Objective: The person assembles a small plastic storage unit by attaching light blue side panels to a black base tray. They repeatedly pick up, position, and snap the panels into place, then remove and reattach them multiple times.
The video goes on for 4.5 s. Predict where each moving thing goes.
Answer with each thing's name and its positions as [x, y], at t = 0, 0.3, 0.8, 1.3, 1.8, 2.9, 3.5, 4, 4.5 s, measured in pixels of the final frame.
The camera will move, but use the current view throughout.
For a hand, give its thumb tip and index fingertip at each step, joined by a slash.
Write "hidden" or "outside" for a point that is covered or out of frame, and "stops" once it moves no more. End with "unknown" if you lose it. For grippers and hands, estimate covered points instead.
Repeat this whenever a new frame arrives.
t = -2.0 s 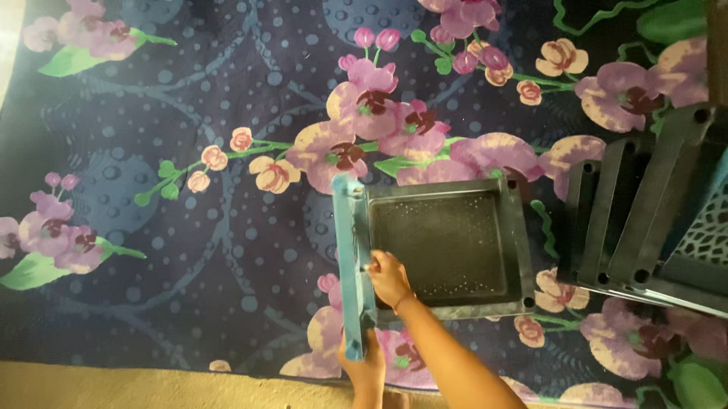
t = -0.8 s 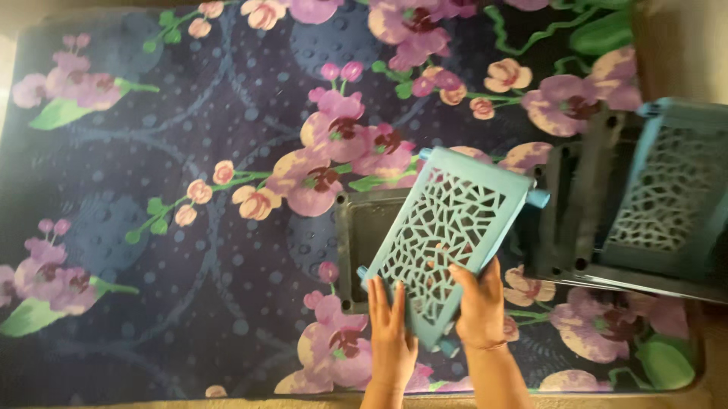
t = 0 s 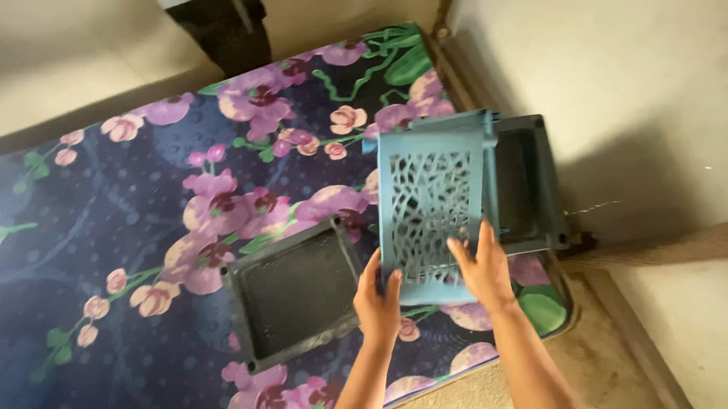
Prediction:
light blue lattice side panel: [430, 214] [455, 172] [453, 165] [459, 176] stops
black plastic base tray: [298, 295] [298, 295] [298, 295] [298, 295] [299, 281] [299, 280] [299, 282] [295, 288] [292, 287]
black caster wheel: hidden hidden hidden hidden hidden [380, 305] [409, 305] [421, 301] [414, 296]
left hand: [396, 273]/[378, 253] [428, 231]/[415, 207] [437, 227]/[415, 199] [359, 282]/[354, 259] [354, 322]/[350, 309] [348, 321]/[342, 306] [353, 325]/[347, 312] [348, 336]/[348, 319] [346, 336]/[348, 317]
right hand: [450, 243]/[478, 219] [477, 193]/[500, 169] [472, 188]/[494, 165] [449, 219]/[473, 192] [393, 305]/[397, 287] [375, 309]/[376, 296] [401, 311]/[402, 306] [409, 307]/[416, 307] [408, 304]/[418, 308]

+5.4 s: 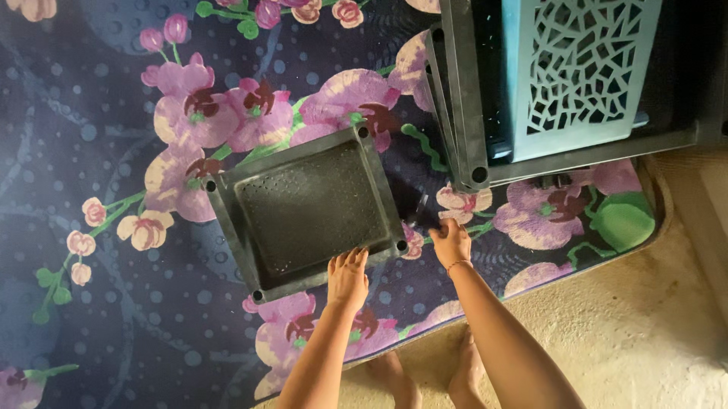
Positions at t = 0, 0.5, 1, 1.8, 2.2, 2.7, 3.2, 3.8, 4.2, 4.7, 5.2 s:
black plastic base tray: [307, 212] [307, 212] [293, 221] [305, 220] [303, 217] [311, 214] [294, 207] [299, 206] [297, 204] [305, 208] [303, 218]
black caster wheel: hidden hidden hidden hidden hidden hidden [287, 301] [302, 307] [313, 312] [327, 317] [308, 285]
left hand: [362, 274]/[364, 248] [362, 275]/[366, 247] [298, 255]/[292, 240] [264, 297]/[248, 300] [258, 299]/[250, 294] [272, 298]/[261, 289] [298, 295]/[289, 285] [323, 268]/[311, 266] [332, 263]/[321, 261] [341, 317]/[331, 304] [318, 277]/[327, 270]
right hand: [431, 230]/[440, 223] [411, 227]/[408, 211] [367, 219]/[377, 210] [291, 300]/[277, 290] [302, 303]/[283, 290] [314, 298]/[295, 286] [303, 295]/[285, 278] [297, 287]/[281, 272] [292, 288]/[279, 272] [307, 288]/[294, 278] [329, 284]/[326, 266]

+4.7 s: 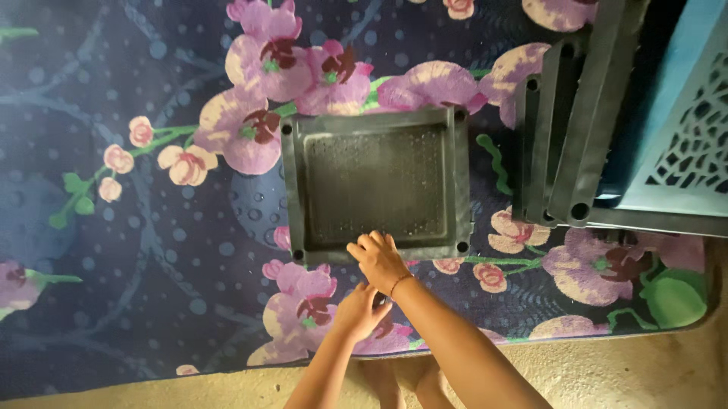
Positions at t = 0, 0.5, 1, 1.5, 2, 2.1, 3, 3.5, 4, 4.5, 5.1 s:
black plastic base tray: [375, 185] [378, 194] [378, 194] [378, 194] [378, 194] [378, 194] [378, 194] [367, 186] [376, 195] [381, 229] [382, 239]
black caster wheel: [379, 299] [391, 259] [447, 263] [484, 267] [499, 262] [497, 260] [486, 250] [481, 245] stops
black caster wheel: hidden hidden hidden hidden hidden hidden hidden hidden hidden [474, 188] [460, 197]
left hand: [387, 302]/[377, 287] [391, 256]/[399, 252] [433, 266]/[435, 232] [472, 267]/[463, 242] [505, 270]/[490, 252] [502, 268]/[488, 251] [468, 257]/[466, 241] [456, 176]/[425, 154] [477, 161]/[446, 118] [487, 231]/[479, 186] [488, 256]/[481, 216]
right hand: [360, 265]/[351, 252] [409, 266]/[407, 247] [473, 268]/[465, 255] [518, 283]/[505, 263] [516, 269]/[514, 257] [508, 264]/[508, 253] [467, 246]/[482, 225] [439, 217]/[453, 194] [441, 245]/[462, 213] [490, 191]/[464, 179] [475, 187]/[456, 182]

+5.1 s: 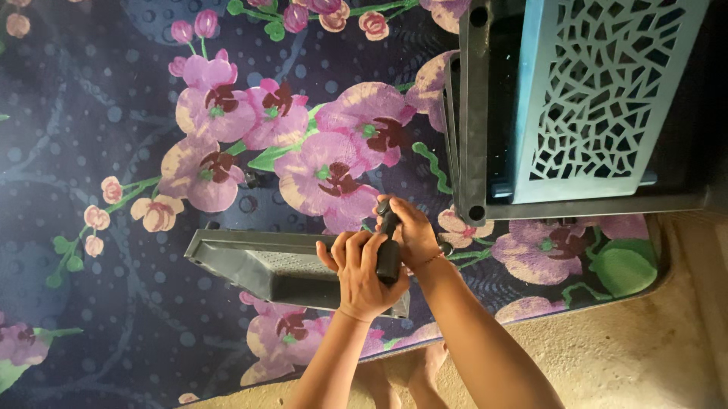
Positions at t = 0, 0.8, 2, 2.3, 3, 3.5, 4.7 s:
black plastic base tray: [293, 269] [291, 281] [283, 284] [264, 291] [262, 307] [218, 312] [235, 321]
black caster wheel: [386, 212] [444, 236] hidden hidden [427, 235] stops
black caster wheel: [254, 180] [254, 180] [254, 180] [254, 180] [254, 180] hidden [244, 253]
left hand: [402, 267]/[385, 234] [411, 276]/[386, 248] [369, 280]/[332, 240] [175, 311]/[122, 331] [192, 297]/[150, 304] [166, 296]/[96, 308] [257, 302]/[185, 299]
right hand: [398, 201]/[383, 198] [443, 222]/[442, 220] [381, 253]/[384, 226] [368, 286]/[373, 255] [326, 313]/[339, 319] [253, 217]/[239, 194] [218, 236]/[221, 255]

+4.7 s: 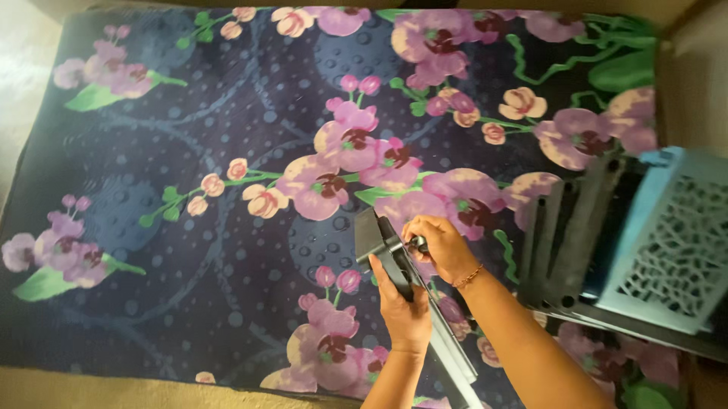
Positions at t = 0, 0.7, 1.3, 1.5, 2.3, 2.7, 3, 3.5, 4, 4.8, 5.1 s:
black plastic base tray: [404, 290] [446, 305] [451, 309] [452, 308] [461, 293] [470, 290] [463, 281] [450, 289] [418, 323] [412, 256] [422, 233]
black caster wheel: [417, 244] [478, 292] [490, 300] [495, 300] [514, 327] [507, 326] [505, 321] [514, 335] stops
left hand: [417, 284]/[369, 259] [466, 338]/[429, 304] [466, 340]/[436, 302] [460, 339]/[433, 294] [451, 304]/[423, 264] [464, 290]/[434, 251] [453, 288]/[424, 243] [438, 267]/[410, 225] [356, 286]/[306, 283] [346, 270]/[331, 254] [353, 250]/[335, 229]
right hand: [414, 224]/[410, 238] [472, 270]/[472, 286] [479, 321]/[480, 299] [479, 316]/[482, 301] [527, 317]/[519, 309] [514, 322]/[512, 319] [509, 315]/[513, 314] [491, 370]/[504, 352] [500, 372]/[527, 349] [489, 284]/[517, 259] [487, 274]/[513, 257]

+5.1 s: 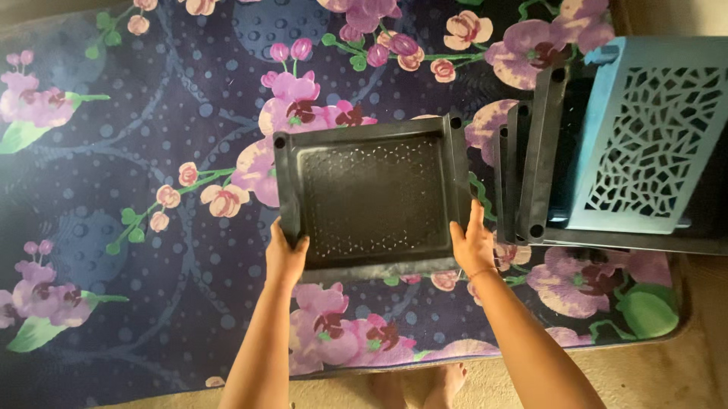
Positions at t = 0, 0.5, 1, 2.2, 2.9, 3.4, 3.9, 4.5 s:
black plastic base tray: [373, 199] [381, 193] [374, 192] [667, 151] [649, 145] [665, 149] [669, 149] [664, 141]
left hand: [305, 236]/[281, 220] [324, 250]/[321, 227] [329, 249]/[305, 236] [542, 214]/[513, 188] [547, 204]/[516, 184] [563, 204]/[531, 185] [570, 205]/[514, 183] [531, 208]/[510, 165]
right hand: [451, 223]/[473, 198] [441, 216]/[458, 202] [440, 215]/[455, 199] outside outside outside outside outside

